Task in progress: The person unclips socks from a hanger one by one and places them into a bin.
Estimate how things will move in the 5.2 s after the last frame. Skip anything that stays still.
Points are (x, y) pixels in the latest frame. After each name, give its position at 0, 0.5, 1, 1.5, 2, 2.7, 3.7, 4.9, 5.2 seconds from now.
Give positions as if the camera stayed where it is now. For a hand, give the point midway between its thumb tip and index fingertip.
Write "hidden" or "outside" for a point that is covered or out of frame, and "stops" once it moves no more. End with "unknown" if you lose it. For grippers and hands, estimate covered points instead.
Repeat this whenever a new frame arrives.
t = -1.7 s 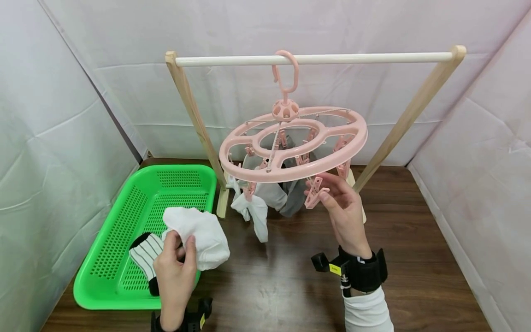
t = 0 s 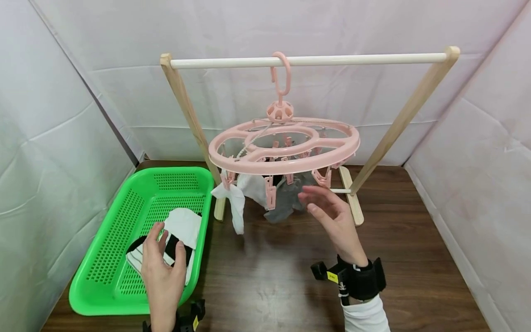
gray sock: (282, 202) (282, 202) (282, 202) (282, 202) (282, 202) (282, 202) (270, 215) (244, 236) (236, 234)
left hand: (178, 230) (186, 232) (190, 235) (199, 235) (227, 235) (260, 209) (271, 206) (243, 224) (233, 222)
right hand: (308, 196) (305, 181) (295, 169) (287, 167) (285, 168) (287, 175) (283, 175) (286, 190) (289, 202)

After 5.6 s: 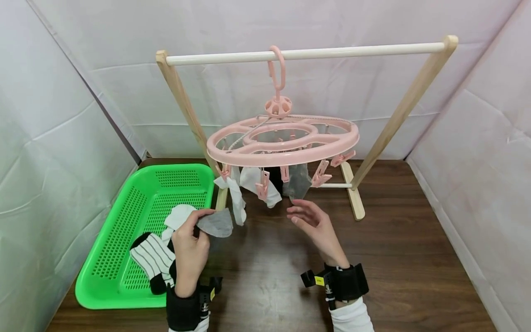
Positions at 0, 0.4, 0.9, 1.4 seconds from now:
gray sock: (215, 225) (197, 232) (173, 230) (177, 241)
left hand: (213, 215) (192, 217) (167, 221) (167, 223)
right hand: (294, 209) (297, 216) (296, 223) (294, 225)

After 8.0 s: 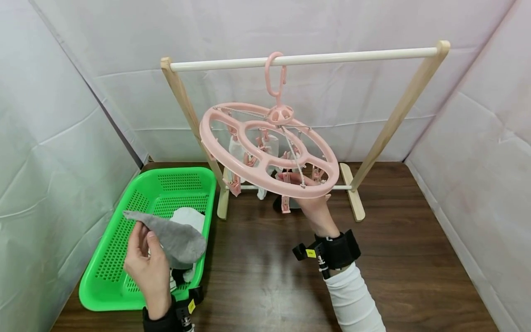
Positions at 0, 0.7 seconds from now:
gray sock: (174, 239) (182, 251)

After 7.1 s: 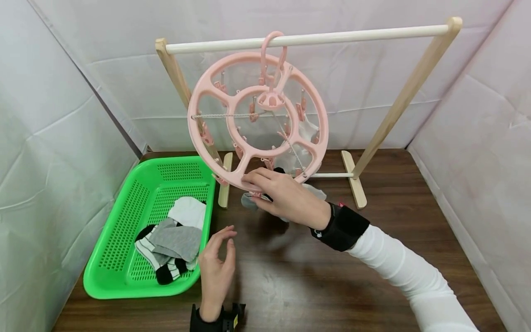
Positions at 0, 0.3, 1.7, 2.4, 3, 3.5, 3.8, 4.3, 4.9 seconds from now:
pink round clip hanger: (259, 122) (258, 124) (262, 126) (261, 127) (259, 128) stops
gray sock: (253, 202) (253, 202) (262, 222) (260, 236) (259, 237) (252, 239) (251, 240) (250, 245) (216, 243)
left hand: (238, 232) (247, 218) (260, 222) (259, 235) (260, 240) (254, 240) (252, 241) (249, 246) (210, 233)
right hand: (250, 190) (245, 192) (268, 197) (273, 198) (257, 200) (245, 201) (246, 204) (255, 200) (259, 202)

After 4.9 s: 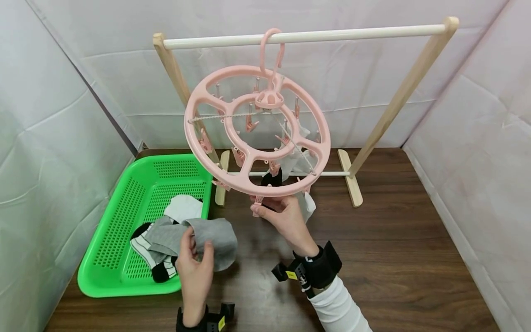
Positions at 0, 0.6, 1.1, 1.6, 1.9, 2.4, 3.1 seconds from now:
gray sock: (213, 242) (153, 230) (165, 230) (162, 233) stops
left hand: (207, 232) (158, 228) (168, 225) (189, 223) (200, 224) (211, 225) unknown
right hand: (257, 201) (267, 199) (278, 203) (295, 203) (311, 193) (332, 162) unknown

